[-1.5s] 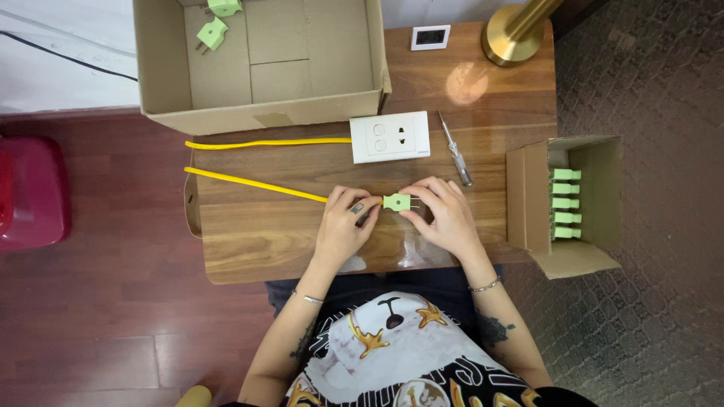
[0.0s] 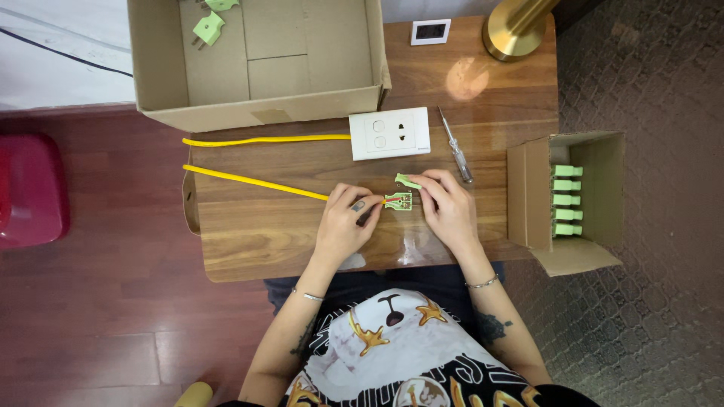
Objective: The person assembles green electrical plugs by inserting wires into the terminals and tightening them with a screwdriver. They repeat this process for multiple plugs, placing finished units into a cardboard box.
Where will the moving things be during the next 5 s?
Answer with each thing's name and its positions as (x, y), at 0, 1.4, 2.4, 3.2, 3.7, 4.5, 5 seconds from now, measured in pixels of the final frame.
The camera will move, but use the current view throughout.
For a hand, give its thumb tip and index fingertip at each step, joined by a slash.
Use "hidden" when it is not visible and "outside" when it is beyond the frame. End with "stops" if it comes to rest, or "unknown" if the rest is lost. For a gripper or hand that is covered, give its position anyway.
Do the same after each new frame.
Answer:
metal plug prong: (413, 206) (414, 201) (413, 184) stops
left hand: (378, 204)/(381, 202) (378, 204)/(381, 201) (378, 204)/(381, 202) (378, 203)/(381, 200) (377, 202)/(381, 200) (366, 202)/(375, 195) (377, 179)/(385, 179)
right hand: (422, 187)/(409, 179) (418, 197)/(416, 197) (414, 207)/(415, 202) (425, 194)/(424, 194) (411, 205)/(414, 193) stops

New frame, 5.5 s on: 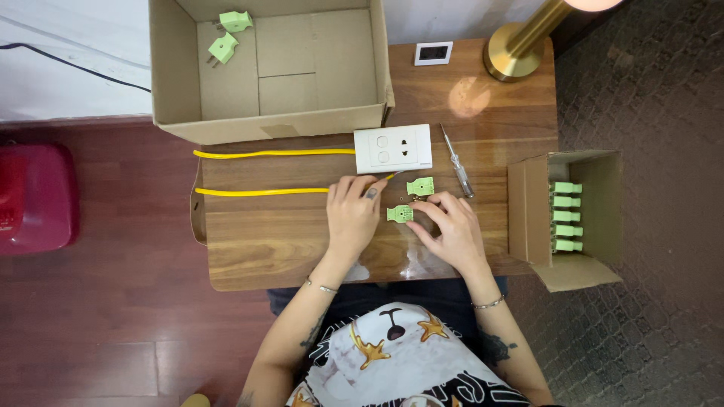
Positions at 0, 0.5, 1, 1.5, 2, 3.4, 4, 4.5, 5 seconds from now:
metal plug prong: hidden hidden (419, 203) (420, 206) (414, 217) stops
left hand: (375, 191)/(385, 185) (388, 211)/(392, 200) (400, 224)/(398, 206) stops
right hand: (410, 222)/(411, 206) (410, 223)/(413, 204) (428, 208)/(428, 204) (427, 210)/(426, 209) (417, 218)/(416, 218) (428, 207)/(428, 207) (419, 210)/(420, 210) (427, 202)/(422, 193) (425, 201)/(425, 188)

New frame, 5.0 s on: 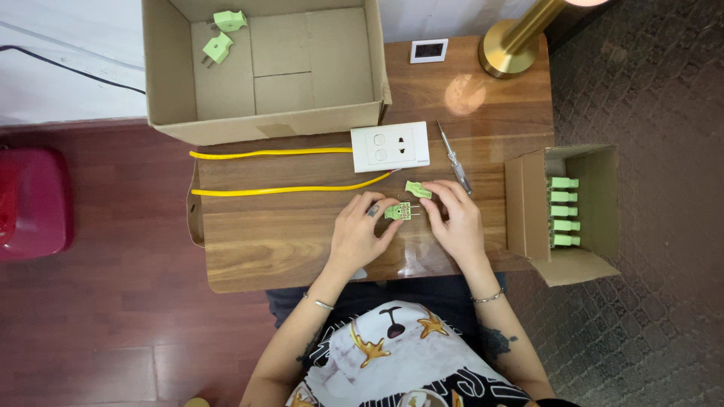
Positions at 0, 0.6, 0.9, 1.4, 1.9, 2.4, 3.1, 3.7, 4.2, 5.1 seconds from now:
green plug cover: (419, 190) (420, 189) (421, 184) (420, 185) (414, 196) (400, 211) stops
left hand: (397, 223)/(397, 205) (397, 221)/(397, 204) (398, 221)/(397, 203) (398, 221)/(398, 204) (394, 225)/(396, 198) (391, 225)/(394, 196) (391, 226)/(396, 201) (392, 218)/(395, 209) (387, 221)/(390, 213) (375, 214)/(385, 201)
right hand: (423, 199)/(422, 186) (428, 191)/(424, 179) (427, 189)/(427, 175) (419, 195)/(429, 175) (414, 208)/(420, 187) (405, 221)/(405, 202) (404, 221)/(402, 205) (405, 219)/(405, 209) (406, 221)/(407, 212) (404, 221)/(405, 204)

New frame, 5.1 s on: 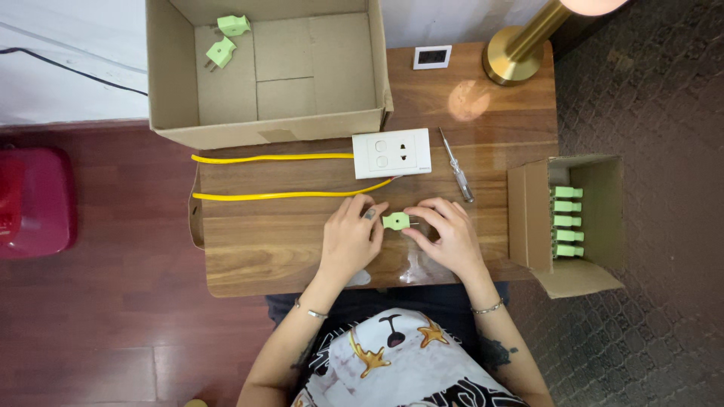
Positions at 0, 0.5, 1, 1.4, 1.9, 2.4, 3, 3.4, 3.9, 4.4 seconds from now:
green plug base: (396, 222) (396, 221) (397, 220) (403, 220) (403, 220) (402, 220) (400, 222) (400, 222) (406, 224) (395, 205)
green plug cover: (396, 222) (396, 221) (397, 220) (403, 220) (403, 220) (402, 220) (400, 222) (400, 222) (406, 224) (395, 205)
left hand: (376, 221)/(386, 208) (376, 215)/(376, 211) (377, 214)/(376, 211) (395, 226)/(394, 221) (395, 225)/(394, 222) (396, 230)/(395, 224) (389, 232)/(396, 225) (384, 232)/(396, 226) (393, 233)/(401, 222) (392, 217)/(391, 203)
right hand: (405, 229)/(406, 212) (405, 229)/(406, 213) (405, 229)/(407, 212) (406, 229)/(406, 214) (407, 228)/(407, 213) (405, 229)/(406, 213) (405, 232)/(406, 213) (404, 234)/(406, 218) (408, 229)/(412, 213) (421, 208)/(418, 203)

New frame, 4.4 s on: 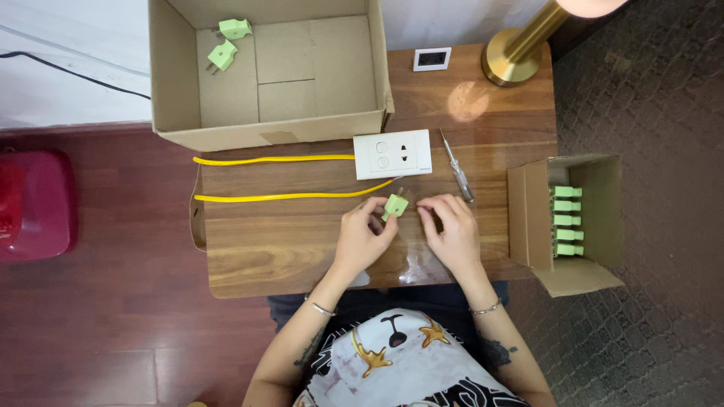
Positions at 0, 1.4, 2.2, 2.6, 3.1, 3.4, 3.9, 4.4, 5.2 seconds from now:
clear tester screwdriver: (457, 168) (457, 168) (457, 168) (456, 169) (463, 193) (453, 223) (431, 228) stops
right hand: (421, 209)/(418, 205) (397, 210)/(401, 212) (412, 202)/(420, 196) (456, 184)/(469, 178) (464, 203)/(474, 199) (457, 233)/(462, 226) (435, 236)/(438, 231) (435, 235)/(440, 221) (432, 230)/(434, 219)

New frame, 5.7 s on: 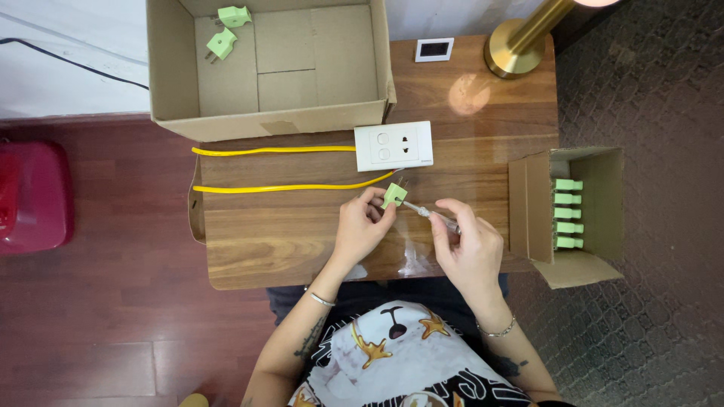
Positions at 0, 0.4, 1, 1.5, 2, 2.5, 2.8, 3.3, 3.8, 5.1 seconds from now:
right hand: (436, 219)/(438, 205) (436, 221)/(439, 211) (433, 223)/(436, 213) (431, 221)/(436, 206) (431, 221)/(436, 219) (434, 222)/(439, 217) (432, 220)/(437, 210) (434, 222)/(438, 219) (431, 225)/(439, 216) (424, 218)/(444, 229)

